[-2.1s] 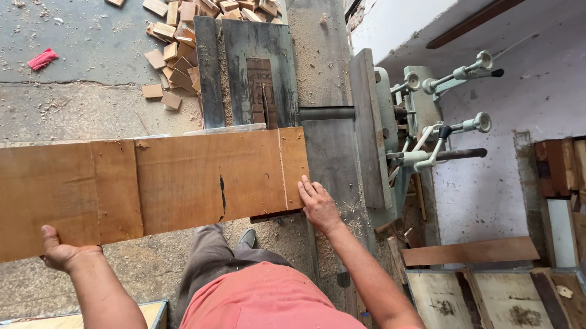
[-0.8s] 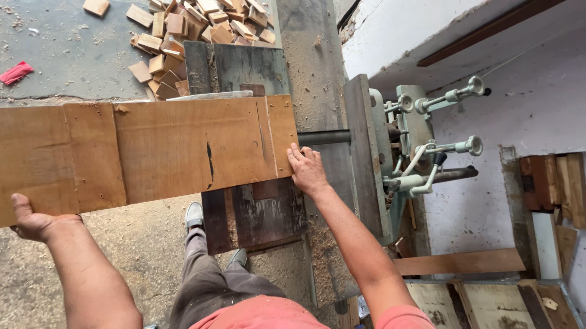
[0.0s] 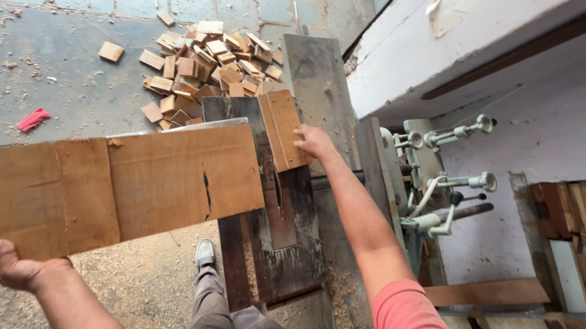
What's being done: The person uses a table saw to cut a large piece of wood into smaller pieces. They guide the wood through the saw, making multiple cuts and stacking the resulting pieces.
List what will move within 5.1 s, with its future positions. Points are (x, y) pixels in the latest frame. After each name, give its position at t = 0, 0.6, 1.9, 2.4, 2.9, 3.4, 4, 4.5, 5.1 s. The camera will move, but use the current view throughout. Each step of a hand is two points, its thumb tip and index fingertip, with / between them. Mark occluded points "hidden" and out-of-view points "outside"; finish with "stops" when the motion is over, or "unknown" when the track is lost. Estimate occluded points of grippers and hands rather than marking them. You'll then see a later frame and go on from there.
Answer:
long wooden board with end batten: (128, 187) (111, 206) (153, 261) (151, 249) (149, 213) (142, 180) (107, 161) (67, 152) (30, 205)
wood piece with nailed end strip: (284, 130) (335, 128) outside stops
wide wood piece with white edge: hidden hidden hidden hidden hidden hidden (278, 129) (277, 124) (338, 121)
left hand: (1, 236)/outside outside (123, 299)/(127, 288) (124, 281)/(123, 270) (121, 241)/(120, 233) (116, 207)/(115, 200) (75, 198)/(55, 183) (21, 183)/outside outside
right hand: (293, 144)/(294, 131) (330, 133)/(353, 95) (308, 266)/(303, 244) (307, 253)/(303, 230) (303, 219)/(298, 201) (299, 194)/(294, 175) (282, 136)/(292, 121) (261, 125)/(288, 88) (343, 105)/(350, 90)

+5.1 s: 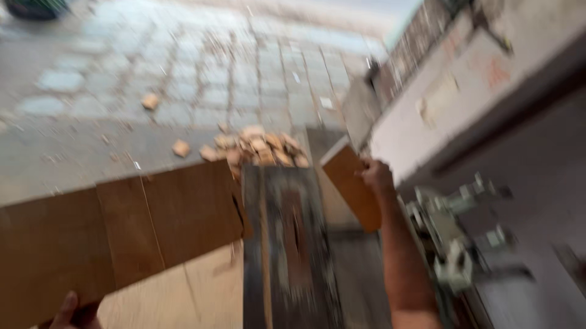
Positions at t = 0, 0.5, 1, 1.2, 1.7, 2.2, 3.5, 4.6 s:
long wooden board with end batten: (114, 238) outside (214, 327) (217, 311) (221, 283) (221, 244) (133, 245) (255, 328)
wide wood piece with white edge: (352, 186) outside outside stops
wood piece with dark crack: hidden hidden hidden hidden hidden hidden (300, 174) outside
left hand: (71, 282)/(55, 271) outside outside outside (214, 308)/(210, 304) (214, 265)/(211, 262) (120, 287)/(104, 274) outside
right hand: (354, 172)/(359, 161) outside outside outside/(337, 323) (333, 309)/(329, 290) (325, 272)/(322, 255) (308, 170)/(313, 167) outside

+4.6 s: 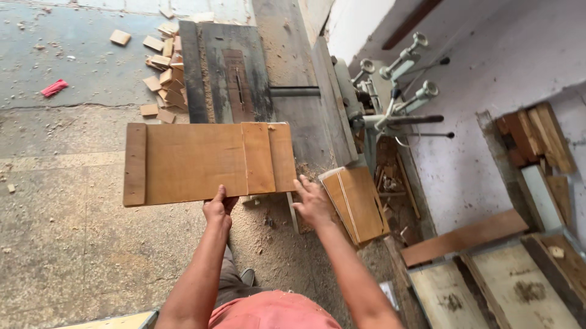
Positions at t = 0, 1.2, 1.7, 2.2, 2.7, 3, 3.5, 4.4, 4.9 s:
long wooden board with end batten: (211, 162) (186, 158) (186, 151) (185, 142) (182, 118) (180, 104) (178, 83) (111, 64) (134, 99)
narrow wood piece with white edge: hidden hidden hidden hidden hidden hidden hidden (247, 59) (339, 156)
left hand: (221, 182)/(224, 183) (188, 187)/(192, 192) (141, 176)/(132, 177) (140, 165)/(130, 164) (138, 140)/(128, 140) (136, 124)/(129, 125) (135, 101)/(129, 103) (84, 89)/(61, 86) (95, 137)/(70, 132)
right hand: (293, 204)/(297, 179) (272, 187)/(269, 168) (272, 180)/(270, 162) (271, 169)/(269, 153) (265, 149)/(264, 132) (262, 135)/(261, 119) (259, 115)/(258, 100) (235, 53)/(253, 35) (331, 162)/(347, 136)

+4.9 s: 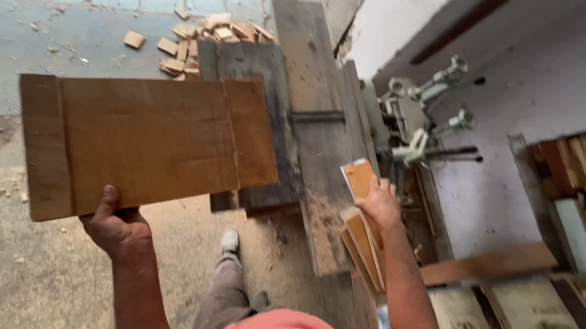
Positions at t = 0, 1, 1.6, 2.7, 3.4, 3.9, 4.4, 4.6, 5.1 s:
long wooden board with end batten: (151, 142) (231, 183) (231, 167) (229, 146) (226, 116) (208, 95) (203, 71) stops
narrow wood piece with white edge: (363, 190) (385, 234) stops
wood piece with overlapping strip: hidden hidden hidden hidden hidden (277, 90) (270, 61) (269, 62) (344, 122)
left hand: (109, 189)/(84, 183) (212, 239)/(195, 229) (212, 210)/(221, 183) (218, 187)/(220, 160) (214, 154)/(226, 134) (210, 132)/(223, 113) (209, 109)/(219, 90) (207, 108)/(218, 91) (211, 113)/(216, 98)
right hand: (356, 200)/(374, 172) (298, 213)/(297, 194) (296, 197)/(294, 179) (294, 175)/(292, 158) (291, 145)/(289, 129) (291, 125)/(288, 108) (275, 70)/(283, 59) (260, 66)/(281, 48) (348, 138)/(369, 108)

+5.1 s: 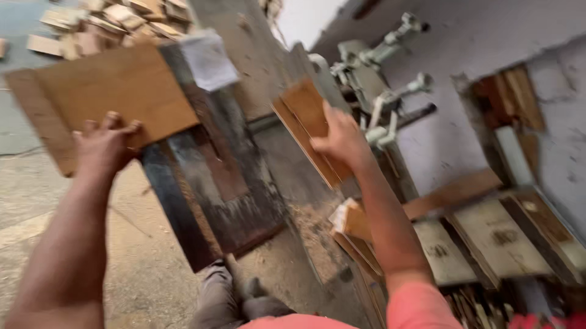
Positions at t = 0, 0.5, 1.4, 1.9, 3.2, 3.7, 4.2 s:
long wooden board with end batten: (105, 102) (110, 100) (112, 101) (159, 242) (221, 202) (210, 180) (193, 144)
wood piece with overlapping strip: (311, 133) (368, 218) stops
left hand: (143, 148)/(141, 127) (134, 141)/(144, 118) (68, 122)/(61, 118) (84, 327)/(56, 321) (207, 257)/(198, 232) (196, 238)/(188, 208) (177, 202)/(170, 170)
right hand: (317, 144)/(330, 104) (373, 223)/(380, 200) (137, 109)/(124, 93) (249, 236)/(271, 190) (278, 221)/(268, 197) (267, 197)/(256, 175) (253, 165)/(242, 142)

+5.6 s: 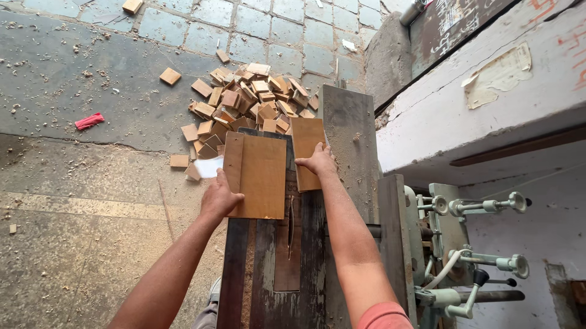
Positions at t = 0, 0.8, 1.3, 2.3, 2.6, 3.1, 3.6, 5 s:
long wooden board with end batten: (255, 175) (243, 245) outside (269, 326) (257, 310) (259, 306) (254, 314) (281, 304)
plain rectangular wood piece: (309, 153) (299, 234) outside outside outside (262, 326) outside outside
left hand: (244, 195)/(216, 167) (236, 285)/(208, 240) outside outside outside outside/(207, 309) (220, 297)/(196, 273) outside/(261, 321)
right hand: (293, 163)/(322, 141) (271, 265)/(322, 222) outside outside outside outside outside outside

